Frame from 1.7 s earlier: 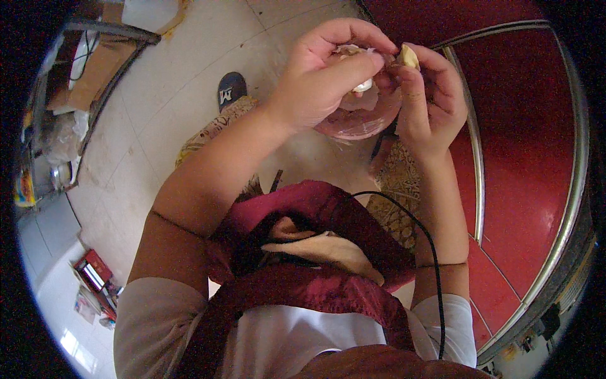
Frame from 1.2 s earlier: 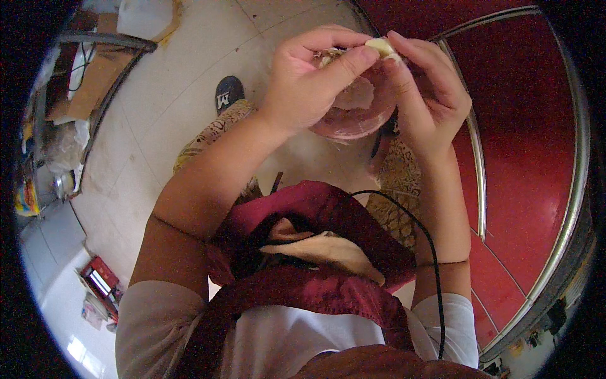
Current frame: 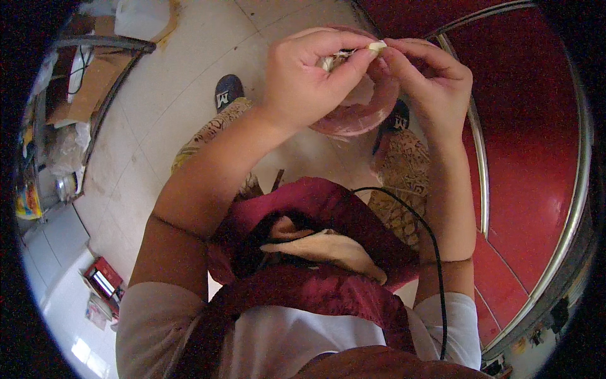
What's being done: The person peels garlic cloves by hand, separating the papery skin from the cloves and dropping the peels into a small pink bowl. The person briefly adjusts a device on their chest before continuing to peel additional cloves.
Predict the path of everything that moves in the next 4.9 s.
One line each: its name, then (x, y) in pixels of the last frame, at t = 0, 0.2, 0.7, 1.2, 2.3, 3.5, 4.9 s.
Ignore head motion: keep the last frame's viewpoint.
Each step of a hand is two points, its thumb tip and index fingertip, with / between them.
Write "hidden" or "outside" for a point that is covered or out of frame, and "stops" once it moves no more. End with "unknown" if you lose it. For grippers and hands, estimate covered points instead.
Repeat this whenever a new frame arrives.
partial garlic bulb: (333, 61) (329, 60) (322, 60) (320, 63) (320, 50) (326, 57) (330, 62)
plump pale garlic clove: (376, 45) (372, 48) (366, 45) (364, 45) (368, 41) (370, 49) (373, 55)
left hand: (367, 54)/(371, 41) (364, 55)/(369, 42) (355, 52)/(356, 38) (356, 53)/(357, 40) (359, 46)/(361, 33) (365, 58)/(365, 46) (368, 63)/(368, 51)
right hand: (385, 53)/(385, 42) (381, 53)/(381, 44) (374, 54)/(379, 41) (373, 52)/(378, 45) (386, 52)/(383, 32) (379, 62)/(382, 48) (378, 65)/(385, 49)

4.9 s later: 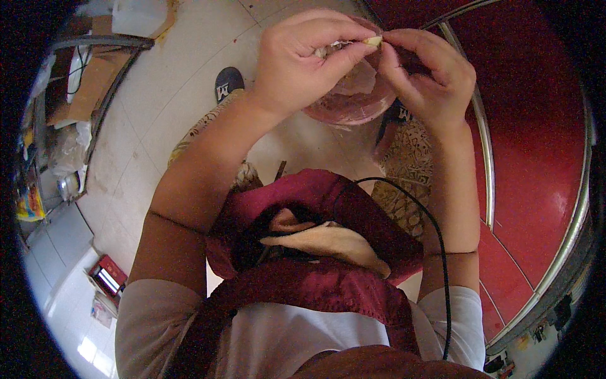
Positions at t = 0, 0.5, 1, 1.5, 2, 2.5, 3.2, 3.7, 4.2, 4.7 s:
partial garlic bulb: (329, 49) (332, 50) (328, 46) (331, 45) (328, 41) (331, 50) (343, 54) (348, 51) (345, 47) (325, 42)
plump pale garlic clove: (373, 42) (375, 43) (375, 36) (368, 25) (375, 32) (384, 43) (390, 41) (385, 34) (386, 33) (382, 53)
left hand: (368, 50)/(368, 38) (371, 52)/(373, 37) (372, 46)/(374, 30) (345, 29)/(348, 18) (357, 39)/(360, 26) (360, 48)/(363, 36) (382, 62)/(387, 32) (358, 26)/(374, 21) (366, 29)/(378, 23) (362, 49)/(363, 51)
right hand: (379, 52)/(386, 36) (380, 49)/(389, 39) (393, 39)/(396, 34) (396, 35)/(392, 33) (383, 41)/(386, 40) (396, 45)/(394, 42) (396, 58)/(399, 39) (389, 52)/(394, 33) (390, 50)/(395, 36) (380, 64)/(382, 49)

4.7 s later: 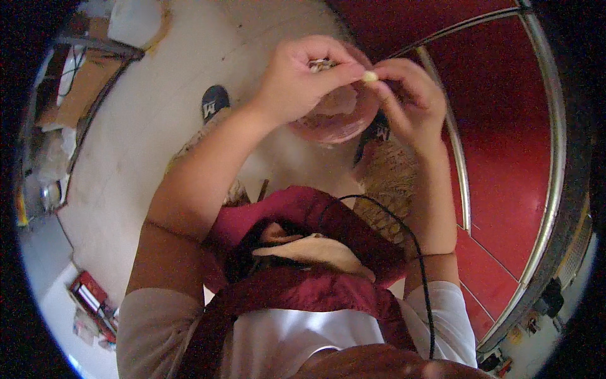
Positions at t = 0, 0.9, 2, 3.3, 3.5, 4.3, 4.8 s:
partial garlic bulb: (321, 65) (341, 75) hidden (339, 70) (343, 74) (357, 89) (341, 78)
small yellowish garlic clove: hidden hidden hidden (376, 62) (373, 69) (374, 74) (374, 77)
left hand: (353, 73)/(353, 74) (332, 48)/(351, 56) (344, 38)/(352, 46) (370, 73)/(371, 57) (367, 75)/(369, 61) (357, 84)/(374, 75) (366, 80)/(372, 70)

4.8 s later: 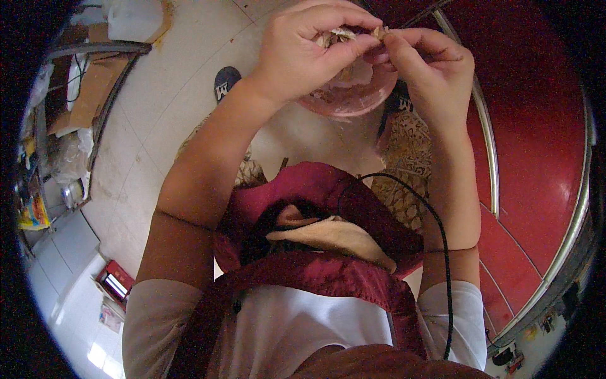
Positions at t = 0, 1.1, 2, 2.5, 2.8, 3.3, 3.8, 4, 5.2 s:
partial garlic bulb: (336, 37) (330, 37) (326, 30) (330, 34) (332, 37) (346, 36) (351, 43) (342, 38) (332, 38)
small yellowish garlic clove: (379, 33) (373, 35) (364, 23) (369, 28) stops
left hand: (368, 38)/(375, 25) (366, 50)/(371, 30) (357, 34)/(360, 18) (361, 42)/(368, 28) (364, 41)/(370, 24) (353, 28)/(369, 15) (358, 34)/(375, 19) (358, 32)/(369, 21) (360, 30)/(369, 18)
right hand: (384, 38)/(377, 38) (417, 39)/(406, 37) (370, 51)/(375, 51) (389, 37)/(389, 31) (385, 35)/(389, 22) (383, 31)/(382, 20) (388, 32)/(387, 25) stops

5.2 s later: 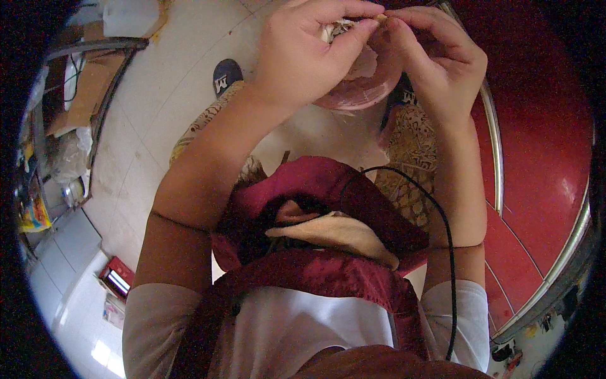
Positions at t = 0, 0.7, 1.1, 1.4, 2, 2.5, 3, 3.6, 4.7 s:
partial garlic bulb: (336, 29) (338, 34) (334, 36) (328, 27) (328, 22) stops
small yellowish garlic clove: (380, 18) (378, 24) (376, 25) (369, 10) (374, 17) (374, 16) (374, 14) (374, 17) (371, 13)
left hand: (367, 21)/(376, 9) (358, 26)/(371, 15) (359, 27)/(367, 17) (356, 12)/(362, 4) (363, 23)/(369, 13) (364, 21)/(369, 10) (363, 22)/(368, 11) (364, 23)/(369, 13) (358, 20)/(363, 10)
right hand: (400, 24)/(396, 13) (393, 29)/(390, 21) (391, 29)/(390, 21) (395, 27)/(391, 18) (391, 20)/(382, 17) (391, 23)/(383, 18) (387, 21)/(384, 18) (388, 23)/(382, 19) (384, 23)/(380, 21)

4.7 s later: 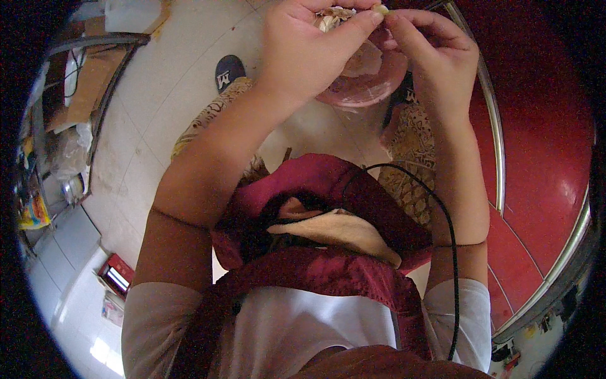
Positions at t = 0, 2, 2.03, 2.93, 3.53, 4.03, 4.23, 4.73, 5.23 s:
left hand: (367, 17)/(372, 8) (367, 15)/(371, 5) (367, 14)/(371, 5) (365, 12)/(370, 3) (370, 11)/(376, 2) (375, 15)/(384, 1) (377, 17)/(385, 3) (364, 21)/(387, 12) (368, 14)/(385, 5)
right hand: (392, 21)/(388, 19) (400, 18)/(392, 17) (400, 18)/(391, 17) (399, 19)/(392, 18) (410, 15)/(410, 6) (400, 20)/(397, 7) (402, 19)/(396, 10) (397, 28)/(393, 19) (398, 24)/(393, 14)

